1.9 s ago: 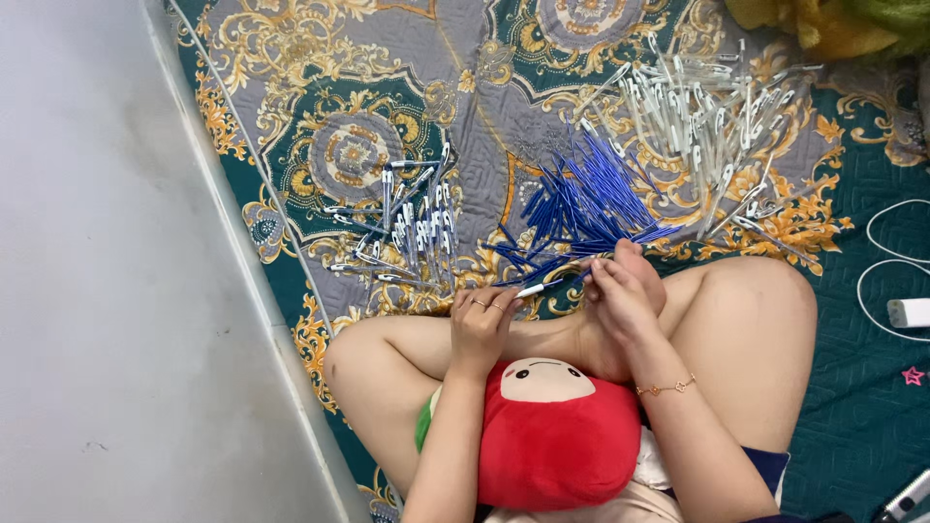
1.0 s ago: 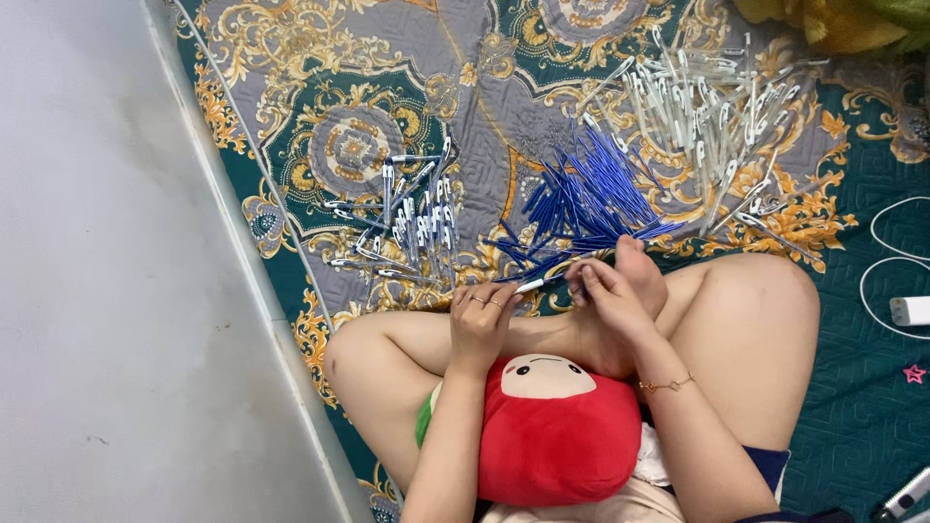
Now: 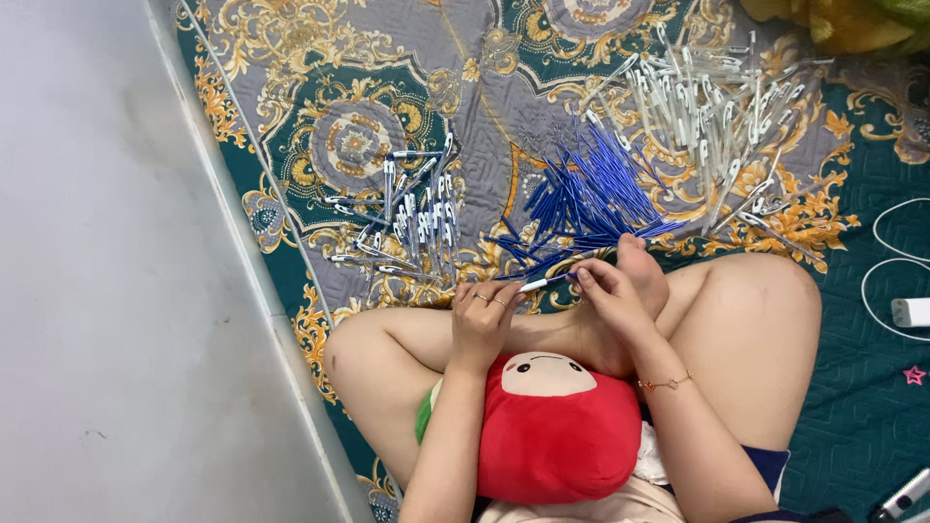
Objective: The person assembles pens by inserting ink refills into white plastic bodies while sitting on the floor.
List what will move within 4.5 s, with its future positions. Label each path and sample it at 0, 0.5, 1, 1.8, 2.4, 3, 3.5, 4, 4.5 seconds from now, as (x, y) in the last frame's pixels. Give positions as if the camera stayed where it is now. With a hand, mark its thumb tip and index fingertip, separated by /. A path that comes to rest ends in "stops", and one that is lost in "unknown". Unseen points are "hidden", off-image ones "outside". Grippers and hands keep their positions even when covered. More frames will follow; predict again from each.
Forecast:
left hand: (525, 292)/(521, 286) (525, 293)/(519, 286) (525, 294)/(521, 288) (525, 294)/(521, 288) (525, 298)/(522, 291) (527, 299)/(524, 292) (527, 299)/(526, 294) (530, 303)/(528, 295) (530, 310)/(531, 303)
right hand: (580, 266)/(569, 269) (577, 269)/(566, 273) (564, 280)/(558, 277) (575, 272)/(565, 273) (569, 273)/(562, 273) (564, 281)/(556, 279) (558, 285)/(550, 282) (557, 286)/(553, 278) (558, 278)/(554, 276)

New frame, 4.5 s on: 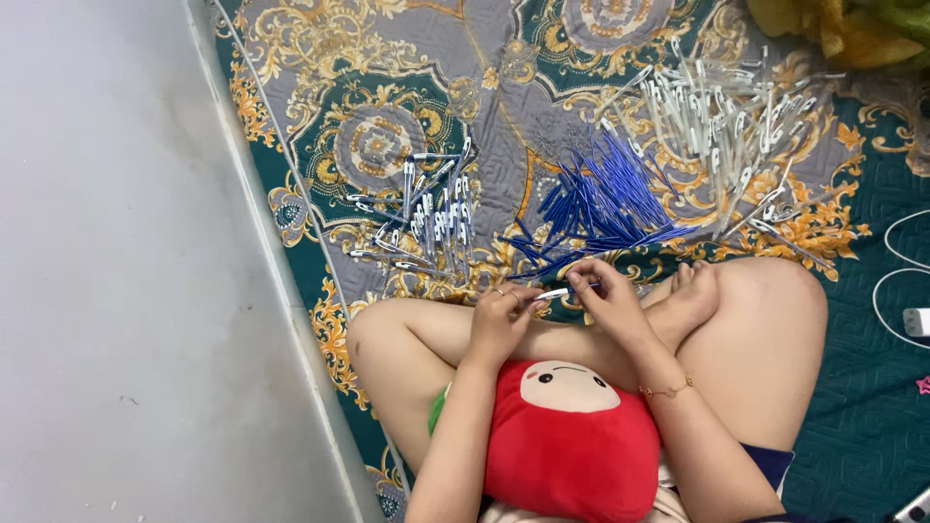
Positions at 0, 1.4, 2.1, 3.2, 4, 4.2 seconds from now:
clear pen body with white clip: (543, 296) (544, 298) (542, 297) (530, 379) (571, 443) (571, 459)
blue ink refill: hidden hidden hidden (538, 377) (569, 446) (564, 463)
left hand: (543, 302)/(544, 295) (542, 300)/(546, 294) (545, 304)/(547, 293) (484, 405)/(477, 375) (520, 488)/(507, 448) (525, 497)/(512, 463)
right hand: (571, 272)/(567, 271) (567, 284)/(554, 277) (560, 288)/(551, 273) (630, 358)/(631, 350) (665, 420)/(658, 404) (665, 429)/(660, 410)

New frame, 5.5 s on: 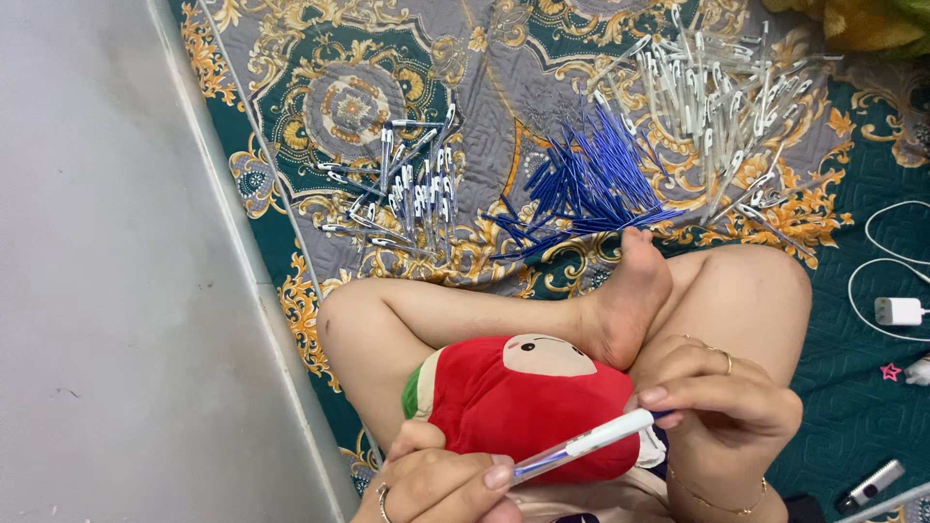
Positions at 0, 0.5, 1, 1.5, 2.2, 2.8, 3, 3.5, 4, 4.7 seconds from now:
clear pen body with white clip: (564, 452) (566, 456) (569, 454) (469, 293) hidden hidden hidden hidden hidden hidden
blue ink refill: (555, 458) (556, 464) (559, 459) (464, 296) hidden hidden hidden hidden hidden hidden
left hand: (519, 497)/(504, 462) (524, 501)/(508, 469) (525, 497)/(515, 468) (448, 306)/(454, 296) (567, 300)/(556, 284) (543, 284)/(540, 284) stops
right hand: (657, 404)/(645, 399) (659, 393)/(644, 403) (653, 411)/(643, 398) (603, 331)/(587, 306) (544, 229)/(542, 222) (546, 170)/(548, 153) (534, 168)/(527, 148) (532, 174)/(533, 162) (626, 116)/(613, 114) (664, 168)/(667, 167)

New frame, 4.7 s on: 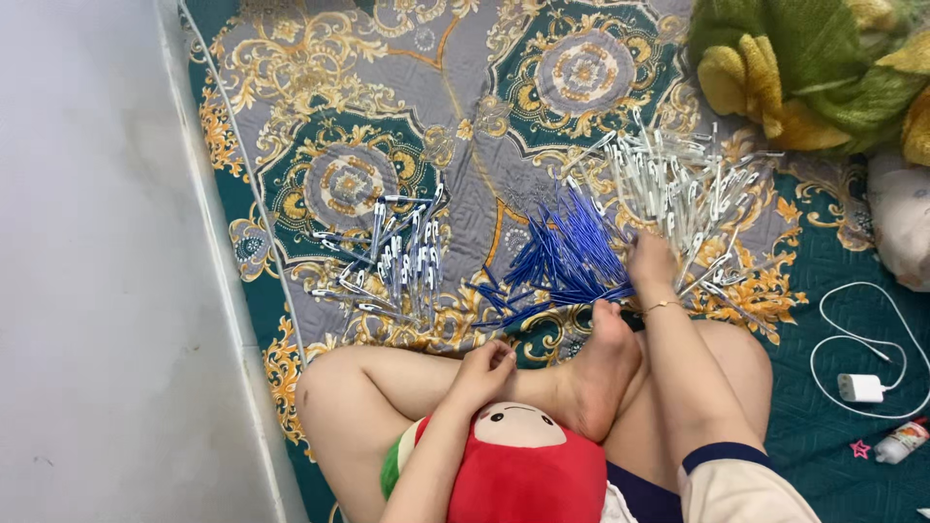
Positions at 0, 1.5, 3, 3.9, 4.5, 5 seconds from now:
clear pen body with white clip: hidden (476, 326) (510, 348) (508, 346) (500, 344) (517, 352)
left hand: (516, 356)/(515, 354) (472, 331)/(477, 323) (505, 344)/(515, 365) (504, 343)/(509, 368) (494, 340)/(512, 357) (518, 354)/(525, 351)
right hand: (628, 248)/(632, 247) (491, 366)/(491, 358) (525, 316)/(540, 318) (527, 323)/(533, 322) (574, 290)/(554, 327) (573, 326)/(546, 336)

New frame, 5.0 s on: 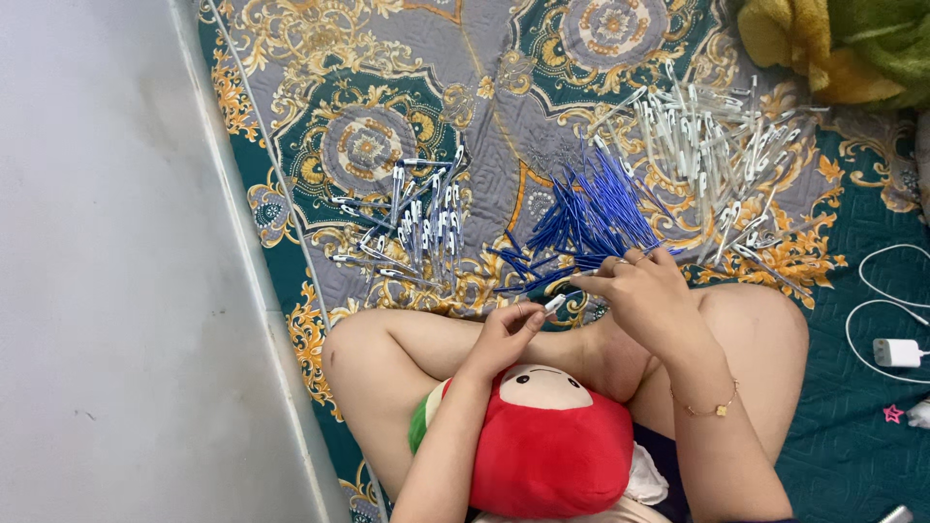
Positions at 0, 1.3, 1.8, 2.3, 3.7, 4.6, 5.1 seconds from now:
clear pen body with white clip: (546, 309) (503, 287) (507, 303) (515, 309) stops
blue ink refill: hidden hidden (548, 265) (538, 268) (535, 267) (533, 272) (531, 274)
left hand: (548, 311)/(555, 308) (503, 292)/(490, 261) (505, 293)/(509, 282) (517, 297)/(524, 288) (515, 300)/(523, 286) (517, 300)/(526, 289) (519, 302)/(527, 293)
right hand: (606, 281)/(578, 292) (547, 269)/(546, 257) (538, 264)/(540, 253) (525, 266)/(526, 269) (519, 271)/(521, 272) (517, 275)/(521, 281) (519, 280)/(524, 287)

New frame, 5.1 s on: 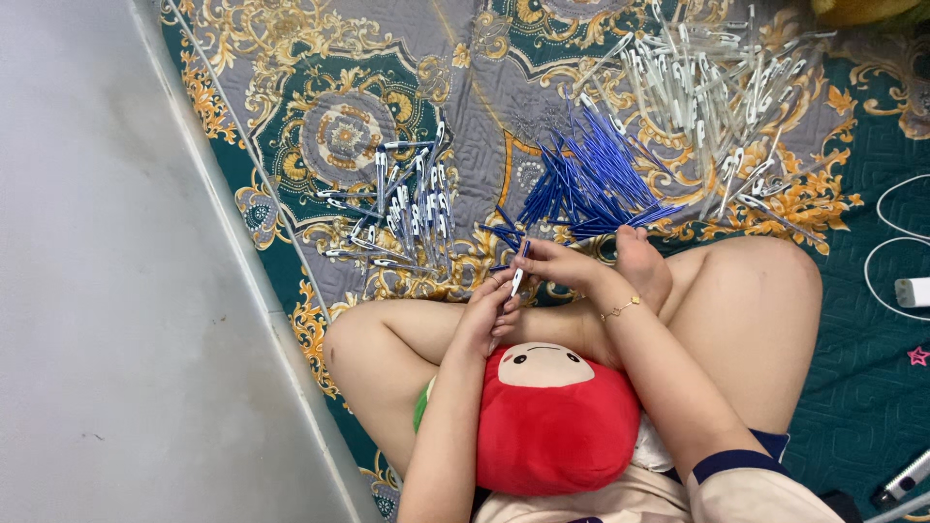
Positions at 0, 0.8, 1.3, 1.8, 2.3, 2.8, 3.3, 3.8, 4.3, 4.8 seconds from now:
right hand: (511, 259)/(518, 265) (512, 262)/(506, 270) (515, 250)/(513, 253) (523, 245)/(525, 247) (534, 228)/(533, 232) (527, 235)/(526, 241) (524, 238)/(522, 247) (514, 250)/(515, 252) (509, 263)/(500, 269) (515, 262)/(497, 263)

